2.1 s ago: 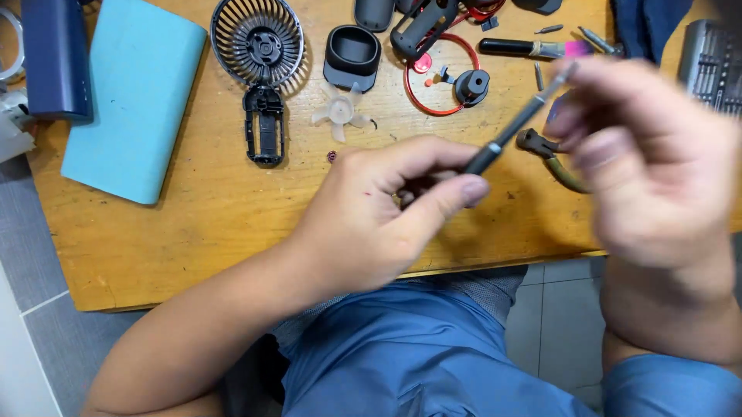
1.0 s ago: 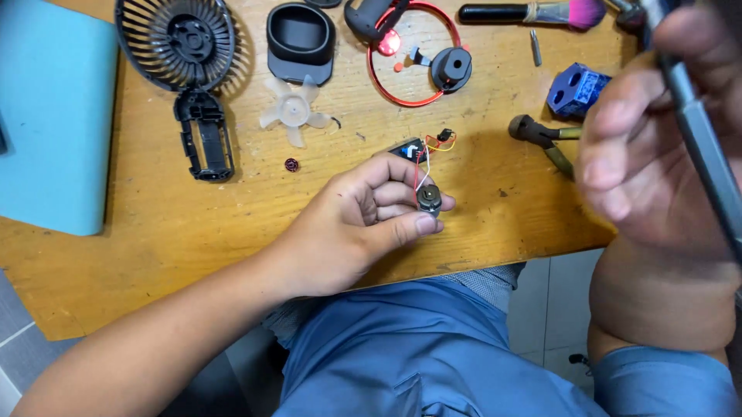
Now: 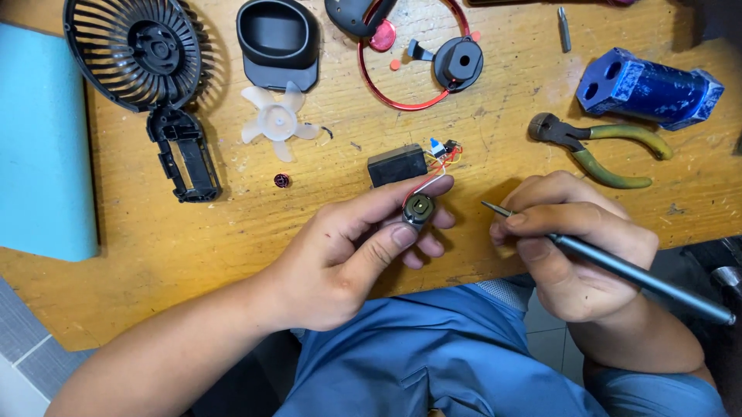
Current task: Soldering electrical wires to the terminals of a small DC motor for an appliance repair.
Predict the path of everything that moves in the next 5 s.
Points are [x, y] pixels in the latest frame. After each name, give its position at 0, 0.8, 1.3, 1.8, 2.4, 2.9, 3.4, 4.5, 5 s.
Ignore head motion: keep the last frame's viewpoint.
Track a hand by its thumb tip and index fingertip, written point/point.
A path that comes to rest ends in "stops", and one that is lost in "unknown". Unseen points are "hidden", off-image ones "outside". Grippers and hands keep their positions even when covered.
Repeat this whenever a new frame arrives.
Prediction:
dark grey precision screwdriver: [612, 264] [632, 254] [558, 266] [552, 277] [542, 280] [524, 248] [496, 241] [543, 282] [553, 296]
small DC motor with wired battery: [417, 211] [400, 209] [388, 200] [394, 201] [394, 200] [397, 208] [417, 227] [391, 239] [394, 241]
left hand: [409, 232]/[444, 180] [406, 233]/[397, 210] [378, 219]/[419, 200] [383, 216]/[419, 212] [384, 214]/[416, 213] [386, 224]/[422, 215] [421, 269]/[397, 199] [405, 258]/[394, 224] [408, 257]/[395, 231]
right hand: [526, 233]/[511, 227] [542, 253]/[544, 219] [496, 256]/[473, 222] [481, 273]/[464, 232] [469, 263]/[457, 238] [461, 264]/[470, 237] [435, 252]/[459, 232] [493, 278]/[483, 237] [483, 300]/[467, 255]

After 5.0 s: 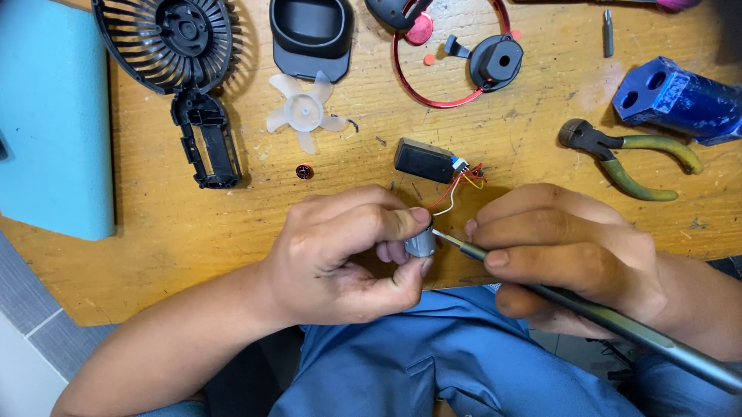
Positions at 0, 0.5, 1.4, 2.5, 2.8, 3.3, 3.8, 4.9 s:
dark grey precision screwdriver: [586, 308] [558, 291] [555, 268] [523, 234] [523, 235] [522, 236] [522, 235] [507, 242]
small DC motor with wired battery: [420, 240] [412, 225] [419, 225] [407, 221] stops
left hand: [432, 256]/[422, 230] [422, 242]/[411, 219] [416, 226]/[414, 223] [406, 231]/[401, 216] [406, 230]/[404, 213] [407, 232]/[395, 223] [410, 232]/[396, 222] [404, 236]/[392, 227]
right hand: [509, 306]/[497, 260] [474, 275]/[465, 246] [557, 285]/[514, 242] [481, 240]/[476, 214] [481, 238]/[477, 215] [485, 234]/[480, 216] [483, 233]/[479, 214] [479, 234]/[468, 222]

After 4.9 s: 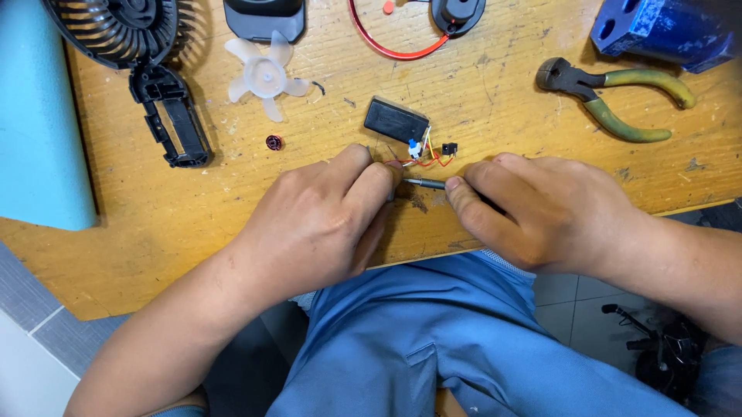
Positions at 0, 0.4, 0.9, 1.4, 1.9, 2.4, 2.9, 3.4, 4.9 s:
dark grey precision screwdriver: [496, 200] [495, 202] [491, 210] [493, 202] [496, 196] [493, 197] [494, 196] [491, 194] [487, 184]
left hand: [388, 203]/[375, 193] [385, 205]/[371, 199] [387, 205]/[382, 185] [388, 203]/[382, 181] [390, 202]/[389, 175] [378, 202]/[388, 176] [379, 198]/[380, 186] [376, 202]/[381, 186] [374, 201]/[374, 197]
right hand: [468, 195]/[455, 183] [465, 191]/[454, 185] [462, 197]/[452, 186] [474, 190]/[459, 176] [472, 185]/[467, 174] [469, 186]/[462, 179] [467, 175]/[465, 181] [460, 172]/[472, 191] [458, 155]/[493, 187]

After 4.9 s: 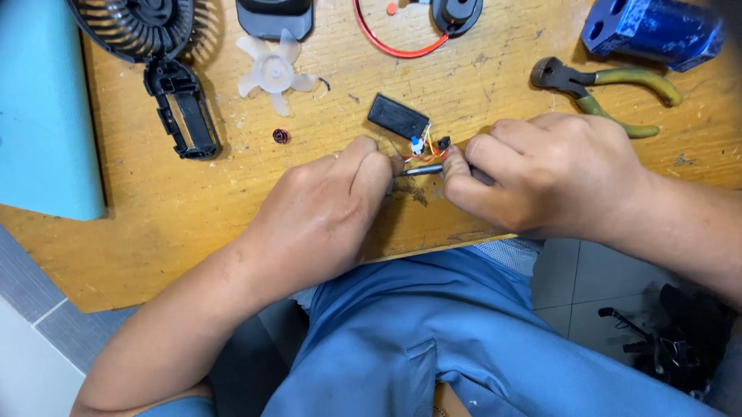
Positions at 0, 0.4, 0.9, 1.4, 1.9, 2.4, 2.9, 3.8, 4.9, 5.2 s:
dark grey precision screwdriver: [487, 171] [491, 164] [526, 180] [528, 176] [514, 170] [509, 165] [511, 164] [562, 166] [502, 171] [492, 166]
small DC motor with wired battery: [391, 184] [395, 182] [387, 178] [386, 159] [387, 162] stops
left hand: [377, 189]/[377, 185] [379, 190]/[374, 188] [406, 194]/[380, 170] [386, 181]/[389, 146] [385, 178]/[401, 144] [387, 180]/[400, 147] [387, 179]/[398, 152] [394, 181]/[393, 162] [390, 173]/[401, 151] [386, 173]/[398, 152]
right hand: [459, 144]/[493, 175] [458, 141]/[482, 164] [485, 181]/[501, 166] [528, 184]/[493, 155] [516, 171]/[479, 147] [503, 170]/[471, 149] [506, 166]/[472, 152] [563, 178]/[529, 141] [488, 170]/[462, 169] [473, 163]/[459, 169]

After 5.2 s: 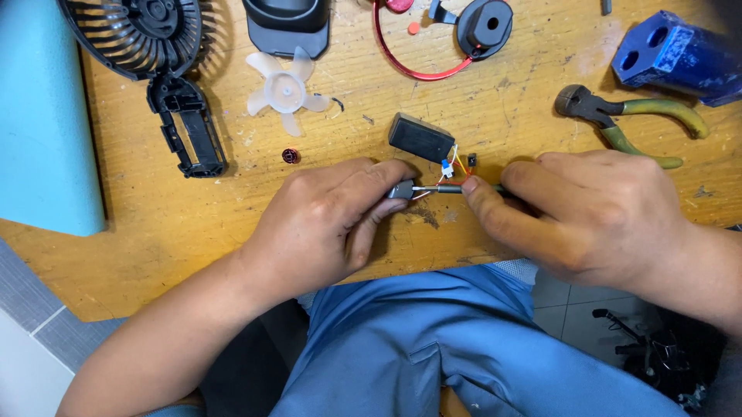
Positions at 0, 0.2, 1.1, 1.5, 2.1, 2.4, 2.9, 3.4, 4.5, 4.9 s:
dark grey precision screwdriver: [510, 195] [508, 193] [504, 194] [502, 195] [471, 191] [476, 188] [485, 190] [541, 165] [532, 183] [519, 177]
small DC motor with wired battery: [401, 190] [399, 188] [392, 185] [394, 182] [387, 165] [393, 168] [376, 164] [391, 170] [391, 175] [388, 176]
left hand: [399, 197]/[413, 177] [397, 196]/[412, 177] [394, 192]/[406, 171] [390, 194]/[407, 170] [390, 183]/[413, 162] [398, 186]/[415, 157] [379, 186]/[394, 154] [384, 181]/[394, 151] [385, 186]/[395, 155] [383, 188]/[395, 156]
right hand: [490, 190]/[475, 195] [479, 189]/[474, 191] [471, 196]/[462, 186] [477, 202]/[463, 184] [466, 186]/[459, 173] [480, 186]/[465, 174] [508, 196]/[458, 166] [550, 183]/[518, 142] [549, 202]/[502, 158] [520, 197]/[490, 160]

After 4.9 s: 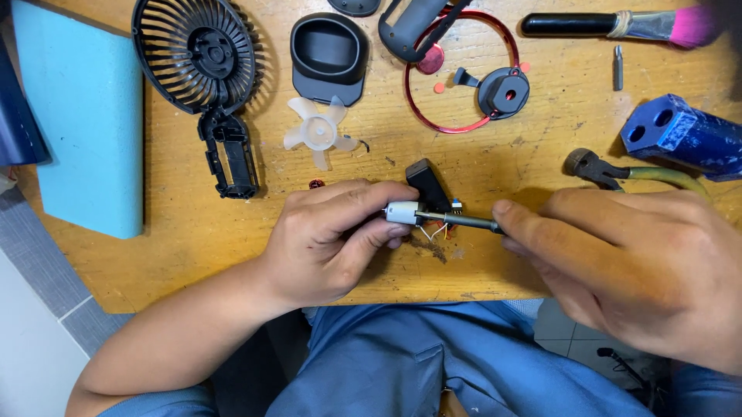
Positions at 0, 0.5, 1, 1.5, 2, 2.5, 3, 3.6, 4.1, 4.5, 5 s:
dark grey precision screwdriver: [527, 231] [515, 231] [518, 234] [529, 220] [511, 232] [502, 236] [604, 184] [597, 207] stops
small DC motor with wired battery: [403, 213] [398, 215] [397, 216] [405, 212] [408, 223] [395, 223] [387, 222] [402, 254] [412, 269] [406, 262] [408, 268]
left hand: [398, 224]/[412, 195] [396, 222]/[409, 201] [399, 223]/[408, 210] [410, 232]/[412, 202] [416, 243]/[416, 209] [416, 240]/[410, 223] [406, 236]/[399, 223] [424, 254]/[403, 251] [424, 264]/[433, 250] [413, 265]/[428, 247] [416, 276]/[419, 254]
right hand: [528, 246]/[501, 208] [504, 239]/[485, 206] [492, 241]/[483, 215] [513, 234]/[487, 198] [511, 244]/[474, 210] [486, 244]/[474, 224] [566, 178]/[581, 161] [432, 282]/[429, 266] [432, 283]/[432, 268] [444, 271]/[437, 266] [441, 285]/[446, 280]

